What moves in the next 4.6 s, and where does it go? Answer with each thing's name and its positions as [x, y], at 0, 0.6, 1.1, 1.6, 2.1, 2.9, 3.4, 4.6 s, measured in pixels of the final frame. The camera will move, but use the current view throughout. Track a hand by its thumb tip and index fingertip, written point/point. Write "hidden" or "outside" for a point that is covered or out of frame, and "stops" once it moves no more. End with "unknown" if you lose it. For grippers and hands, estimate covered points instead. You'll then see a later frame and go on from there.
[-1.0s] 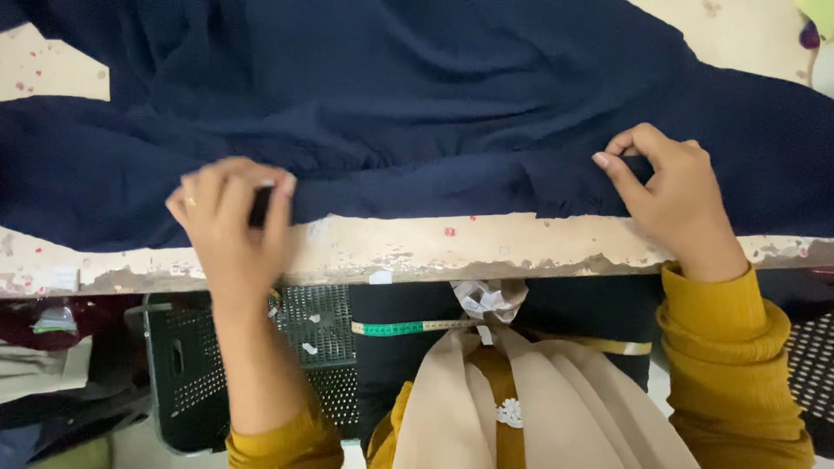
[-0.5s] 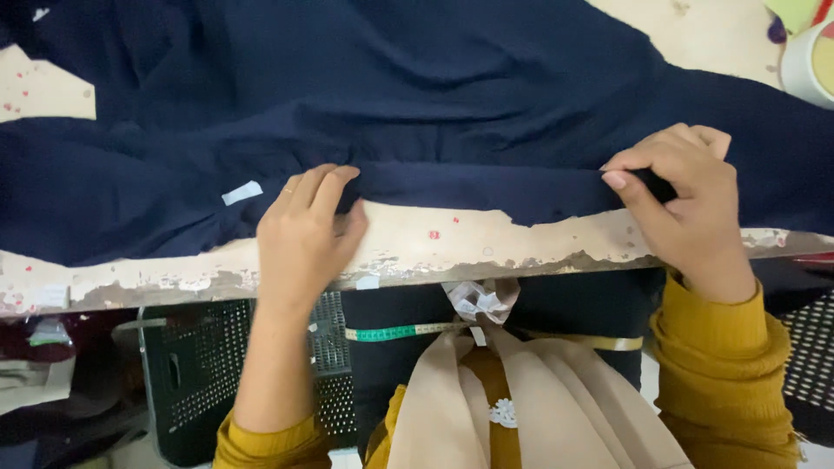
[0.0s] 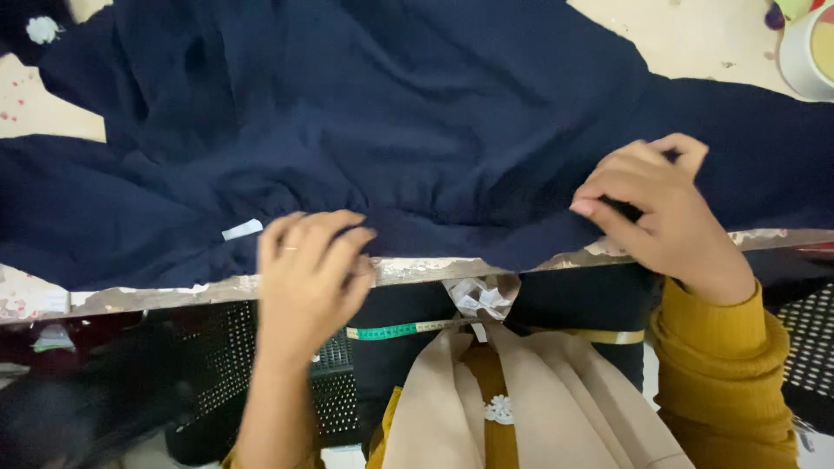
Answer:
navy blue garment: [404, 124] [403, 119] [409, 132] [398, 110] [380, 127] [409, 125] [389, 133] [400, 141]
left hand: [358, 249]/[367, 236] [458, 308]/[450, 321] [290, 228]/[250, 180] [236, 220]/[224, 174] [262, 230]/[206, 179] [345, 262]/[347, 231] [229, 239]/[208, 204] [421, 276]/[425, 273]
right hand: [576, 198]/[587, 218] [555, 130]/[537, 93] [580, 248]/[578, 162] [440, 283]/[444, 274] [387, 271]/[376, 272] [647, 192]/[643, 183] [406, 273]/[387, 266] [511, 298]/[522, 263]

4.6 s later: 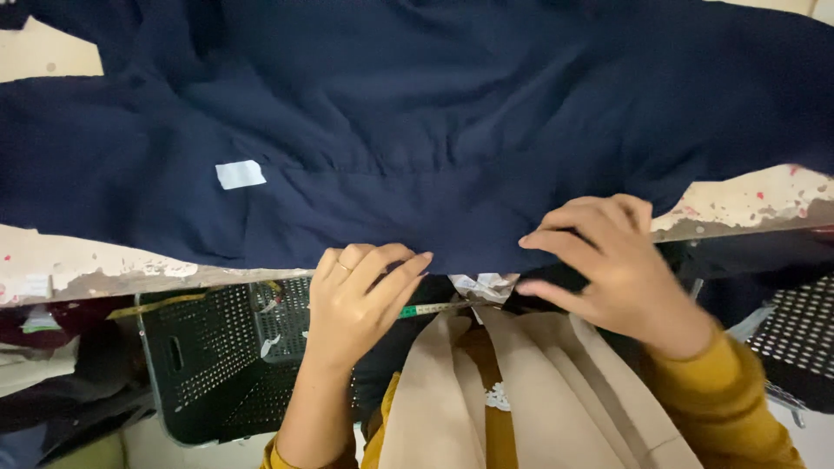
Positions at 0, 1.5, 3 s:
left hand: [420, 262]/[425, 258] [374, 252]/[383, 236] [373, 250]/[387, 192]
right hand: [516, 284]/[528, 248] [430, 231]/[412, 208] [402, 282]/[383, 270]

